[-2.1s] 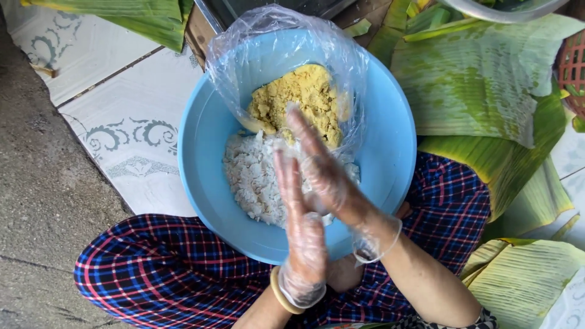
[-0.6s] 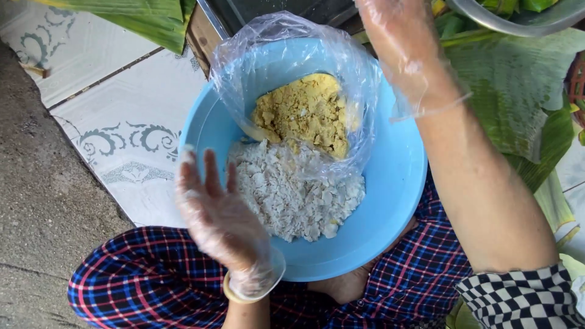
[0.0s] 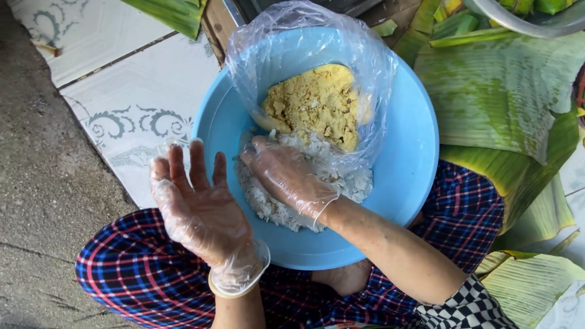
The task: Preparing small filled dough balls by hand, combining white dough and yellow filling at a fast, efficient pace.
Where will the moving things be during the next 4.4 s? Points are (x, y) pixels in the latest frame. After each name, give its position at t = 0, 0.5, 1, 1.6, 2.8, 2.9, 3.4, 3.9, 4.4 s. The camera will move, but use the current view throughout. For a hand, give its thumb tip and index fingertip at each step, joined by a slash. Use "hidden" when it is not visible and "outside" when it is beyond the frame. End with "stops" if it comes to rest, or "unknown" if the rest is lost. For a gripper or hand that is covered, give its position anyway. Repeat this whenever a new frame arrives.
white dough ball: hidden (280, 166) (239, 178) (180, 196) (259, 167) (262, 169) (243, 164) (272, 168) (309, 174)
left hand: (165, 192)/(161, 162) (264, 177)/(272, 174) (371, 256)/(364, 260) (153, 208)/(165, 207) (270, 168)/(251, 140) (272, 169)/(256, 146) (251, 171)/(229, 142) (270, 174)/(260, 145) (297, 175)/(301, 150)
right hand: (258, 164)/(247, 150) (298, 177)/(299, 95) (282, 162)/(257, 126) (258, 183)/(245, 167) (320, 184)/(307, 155) (310, 186)/(298, 170) (305, 192)/(302, 187) (308, 194)/(301, 190) (318, 183)/(314, 169)

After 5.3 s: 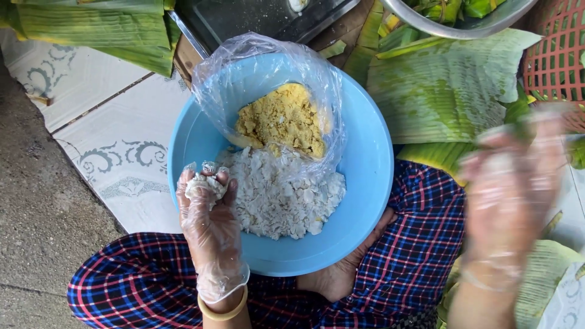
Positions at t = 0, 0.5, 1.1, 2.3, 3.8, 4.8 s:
white dough ball: (205, 188) (258, 178) (275, 176) (223, 175) (257, 165) (236, 167)
left hand: (202, 190)/(188, 171) (260, 179)/(251, 162) (275, 175)/(272, 159) (223, 178)/(217, 164) (265, 165)/(254, 149) (244, 162)/(234, 155)
right hand: (489, 165)/(524, 130) (310, 195)/(294, 184) (287, 183)/(284, 174) (313, 203)/(291, 201) (302, 140)/(297, 114) (307, 200)/(303, 199)

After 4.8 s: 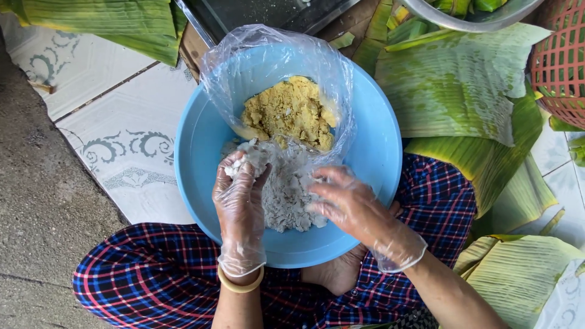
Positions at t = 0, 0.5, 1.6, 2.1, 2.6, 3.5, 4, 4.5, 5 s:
white dough ball: (245, 164) (243, 167) (244, 167) (242, 170) (242, 173) (248, 164) (257, 165) (278, 169) (280, 163)
small lump of yellow filling: hidden hidden (299, 173) (303, 169) (302, 175) (304, 132) (303, 122) (283, 166) (283, 166)
left hand: (253, 160)/(243, 152) (249, 164)/(239, 156) (249, 166)/(239, 147) (248, 167)/(240, 148) (248, 169)/(240, 151) (242, 166)/(237, 150) (254, 167)/(248, 146) (264, 164)/(273, 145) (276, 167)/(271, 143)
right hand: (315, 198)/(311, 197) (323, 185)/(312, 173) (316, 184)/(308, 181) (308, 188)/(301, 180) (323, 184)/(323, 182) (304, 142)/(293, 130) (302, 125)/(293, 118) (294, 180)/(280, 156) (288, 174)/(293, 130)

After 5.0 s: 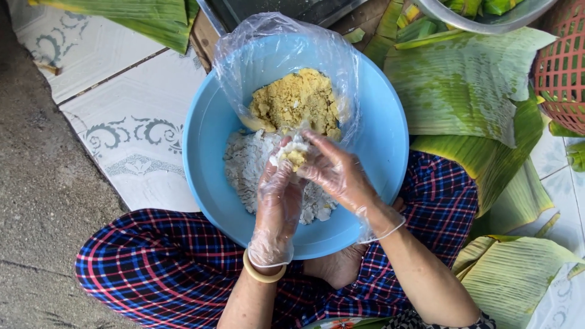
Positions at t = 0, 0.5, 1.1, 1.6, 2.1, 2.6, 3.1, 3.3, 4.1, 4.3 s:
white dough ball: (292, 155) (299, 165) (292, 170) (303, 163) (303, 170) (290, 169) (299, 172) (301, 174) (339, 169) (315, 192)
small lump of yellow filling: (294, 159) (298, 163) (289, 174) hidden hidden hidden hidden hidden hidden hidden
left hand: (288, 159)/(283, 136) (280, 158)/(293, 136) (273, 151)/(285, 155) (293, 160)/(298, 139) (289, 162)/(293, 155) (266, 156)/(283, 149) (288, 168)/(293, 150) (291, 165)/(300, 156) (258, 188)/(272, 156) (272, 174)/(267, 139)
right hand: (299, 167)/(305, 124) (299, 171)/(294, 152) (297, 171)/(295, 157) (305, 175)/(306, 156) (305, 181)/(297, 164) (325, 202)/(308, 176) (309, 185)/(297, 173) (306, 180)/(297, 174) (342, 144)/(326, 160) (326, 155)/(317, 171)

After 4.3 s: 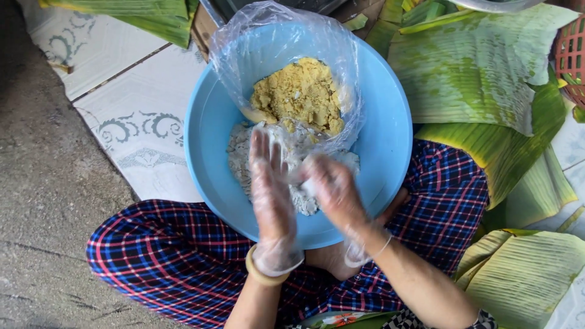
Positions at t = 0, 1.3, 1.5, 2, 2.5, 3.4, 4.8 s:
white dough ball: (311, 186) (304, 189) (314, 182) (303, 181) (309, 185) (321, 194) (391, 42)
left hand: (262, 167)/(260, 133) (267, 162)/(267, 121) (290, 158)/(313, 152) (288, 160)/(306, 160) (278, 152)/(268, 128) (284, 161)/(270, 128) (200, 178)/(200, 154)
right hand: (320, 147)/(313, 164) (298, 213)/(299, 141) (329, 175)/(338, 100) (303, 190)/(296, 167) (301, 185)/(285, 163) (321, 174)/(295, 150) outside/(389, 25)

